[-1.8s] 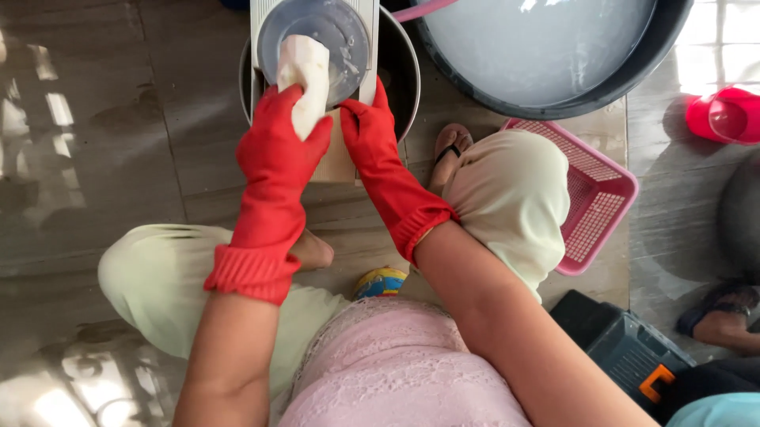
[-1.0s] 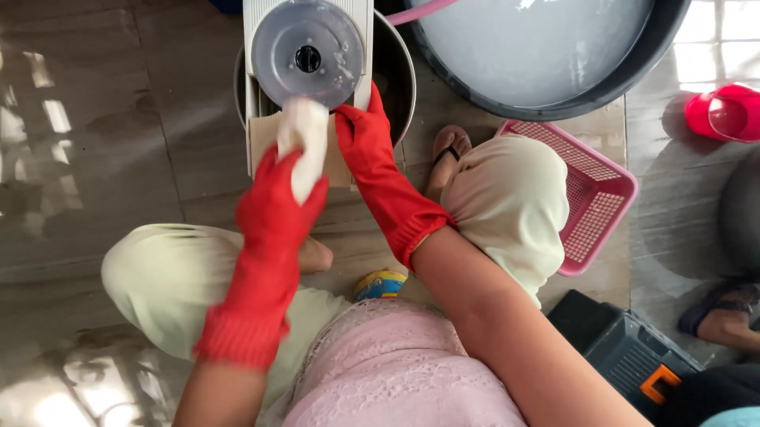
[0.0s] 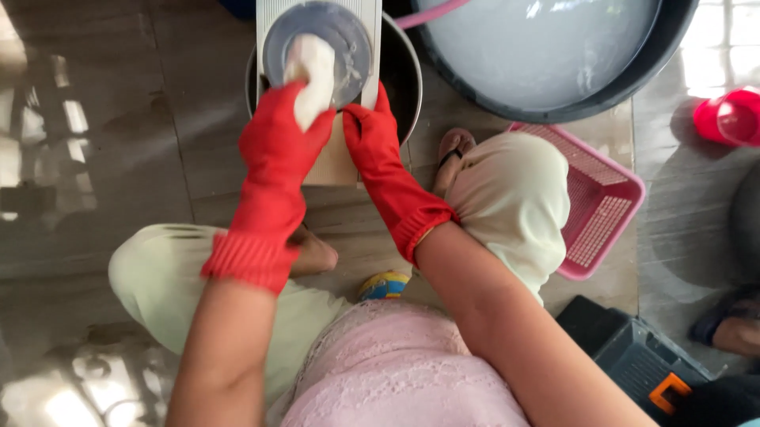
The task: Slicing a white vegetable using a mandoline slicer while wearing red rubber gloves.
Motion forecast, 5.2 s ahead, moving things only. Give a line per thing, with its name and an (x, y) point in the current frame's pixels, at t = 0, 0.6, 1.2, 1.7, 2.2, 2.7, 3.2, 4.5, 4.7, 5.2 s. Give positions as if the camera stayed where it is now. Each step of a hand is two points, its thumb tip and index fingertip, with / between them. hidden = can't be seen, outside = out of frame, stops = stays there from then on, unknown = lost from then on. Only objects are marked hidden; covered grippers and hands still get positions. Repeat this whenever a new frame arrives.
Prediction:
peeled white vegetable: (311, 78) (311, 134) (315, 158) (314, 162) (315, 158) (313, 155) (317, 152) (279, 99) (278, 87) (286, 50)
left hand: (326, 115)/(302, 89) (322, 172)/(304, 143) (326, 201)/(308, 167) (334, 198)/(308, 168) (334, 195)/(309, 168) (332, 187)/(308, 164) (332, 185)/(309, 162) (317, 107)/(260, 82) (309, 91)/(280, 82) (323, 54)/(250, 15)
right hand: (345, 120)/(342, 108) (346, 119)/(342, 105) (346, 119)/(341, 106) (343, 115)/(341, 98) (342, 118)/(340, 104) (342, 118)/(346, 94) (344, 119)/(343, 102) (314, 156)/(309, 89) (346, 122)/(353, 102) (351, 127)/(346, 116)

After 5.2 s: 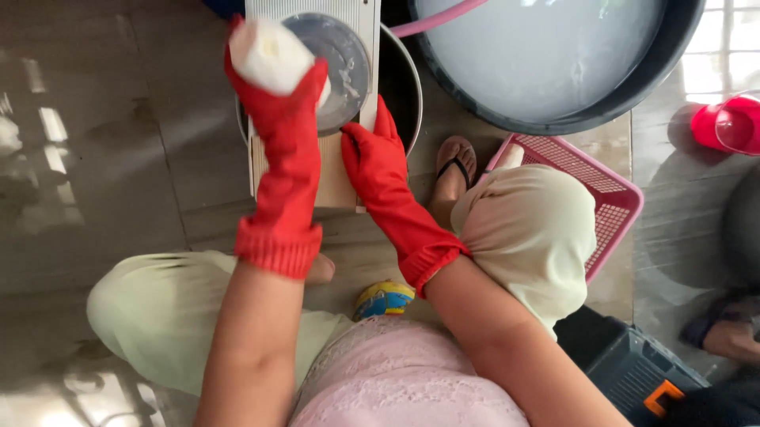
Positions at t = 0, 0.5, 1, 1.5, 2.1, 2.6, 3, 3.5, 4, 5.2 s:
peeled white vegetable: (275, 59) (268, 82) (277, 91) (275, 107) (279, 147) (282, 86) (287, 81) (302, 124) (309, 180) (310, 79)
left hand: (316, 63)/(236, 23) (311, 70)/(223, 48) (321, 92)/(251, 63) (311, 104)/(256, 79) (316, 154)/(271, 122) (306, 129)/(265, 31) (319, 109)/(269, 57) (340, 139)/(265, 80) (331, 189)/(302, 146) (337, 86)/(292, 42)
right hand: (346, 139)/(341, 127) (331, 134)/(366, 93) (342, 140)/(336, 124) (343, 138)/(335, 122) (337, 134)/(355, 97) (344, 131)/(341, 113) (333, 131)/(335, 118) (331, 144)/(335, 115) (337, 128)/(339, 116) (339, 136)/(336, 122)

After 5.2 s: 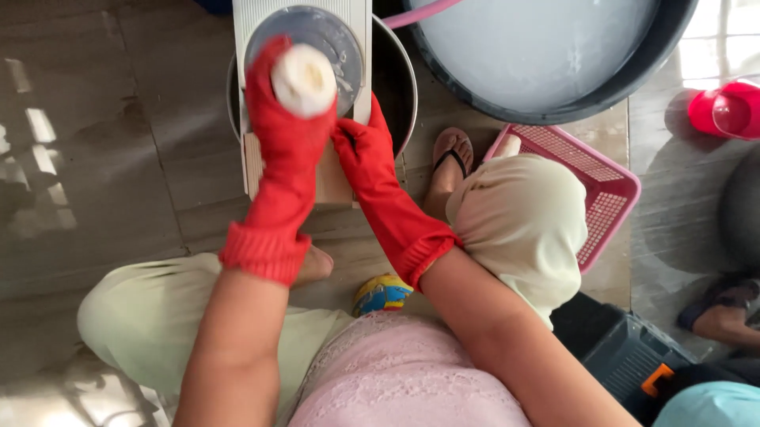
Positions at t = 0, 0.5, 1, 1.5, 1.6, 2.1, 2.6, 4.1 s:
peeled white vegetable: (304, 81) (300, 74) (297, 73) (294, 72) (302, 107) (304, 120) (303, 127) (307, 144)
left hand: (332, 87)/(286, 44) (329, 82)/(280, 38) (324, 80)/(275, 38) (321, 83)/(272, 40) (334, 113)/(283, 72) (334, 127)/(288, 84) (335, 131)/(280, 98) (334, 144)/(288, 114)

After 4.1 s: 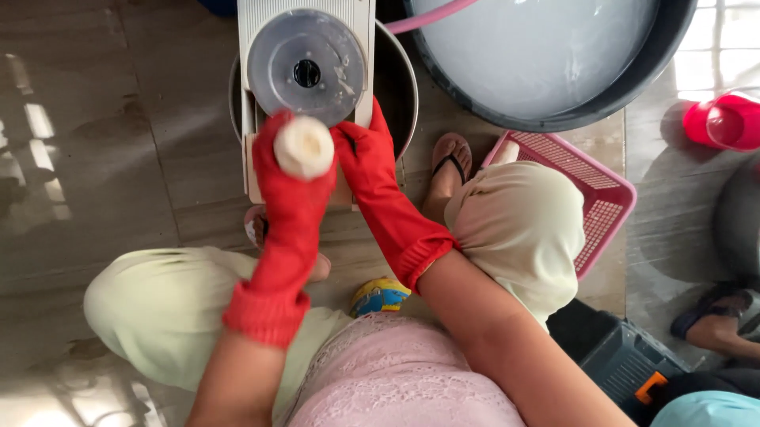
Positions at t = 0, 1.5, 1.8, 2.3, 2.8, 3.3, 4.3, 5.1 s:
peeled white vegetable: (304, 147) (304, 139) (296, 63) (299, 58) (296, 71) (295, 66) (295, 64) (301, 144)
left hand: (331, 147)/(285, 117) (335, 143)/(284, 110) (331, 96)/(281, 60) (336, 71)/(278, 32) (336, 97)/(284, 62) (331, 74)/(276, 45) (330, 75)/(275, 39) (339, 143)/(284, 117)

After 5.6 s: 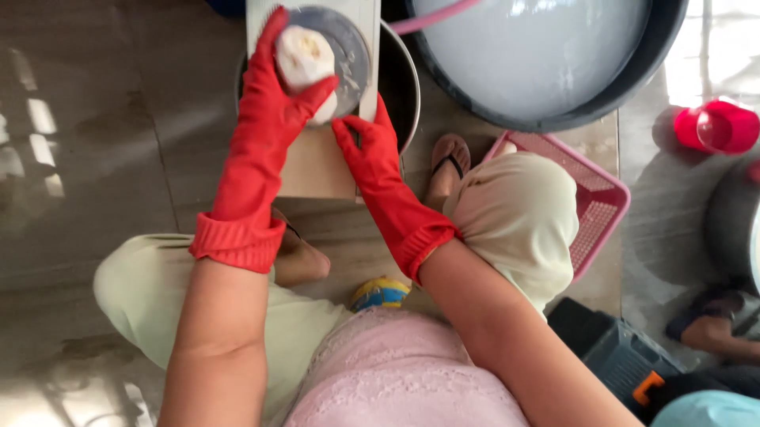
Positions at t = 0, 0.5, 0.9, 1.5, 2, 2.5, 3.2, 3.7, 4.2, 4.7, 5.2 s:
peeled white vegetable: (306, 69) (285, 123) (291, 107) (278, 102) (282, 100) (286, 104) (282, 81) (281, 138) (302, 172) (309, 155) (310, 145)
left hand: (332, 87)/(281, 15) (311, 138)/(245, 75) (320, 103)/(259, 81) (309, 87)/(241, 74) (311, 79)/(245, 71) (314, 95)/(254, 81) (293, 52)/(228, 55) (318, 142)/(246, 107) (333, 188)/(294, 151) (323, 188)/(303, 144) (312, 188)/(314, 138)

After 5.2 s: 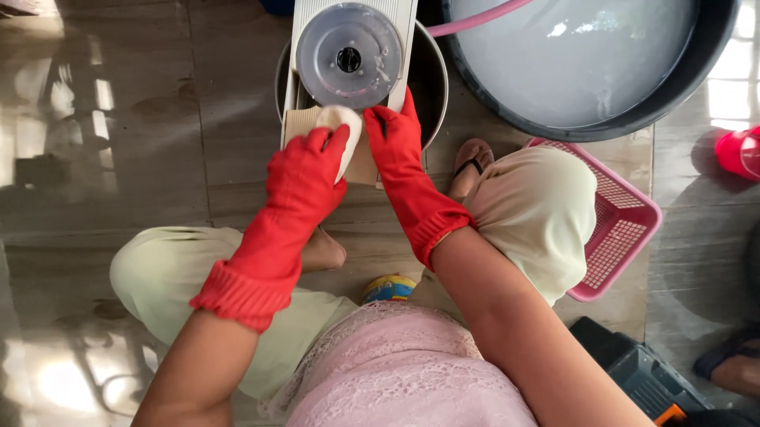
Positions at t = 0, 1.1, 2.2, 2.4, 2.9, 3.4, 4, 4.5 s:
peeled white vegetable: (340, 138) (345, 100) (349, 86) (339, 142) (341, 132) (344, 121) (351, 80) (351, 77)
left hand: (338, 179)/(344, 131) (349, 137)/(347, 90) (351, 122)/(349, 74) (339, 180)/(338, 130) (343, 168)/(341, 124) (351, 160)/(345, 115) (362, 117)/(351, 69) (360, 117)/(349, 60)
right hand: (364, 114)/(369, 106) (361, 120)/(364, 113) (364, 124)/(367, 112) (365, 124)/(365, 112) (365, 125)/(368, 112) (363, 122)/(366, 114) (364, 121)/(363, 114) (364, 129)/(366, 111)

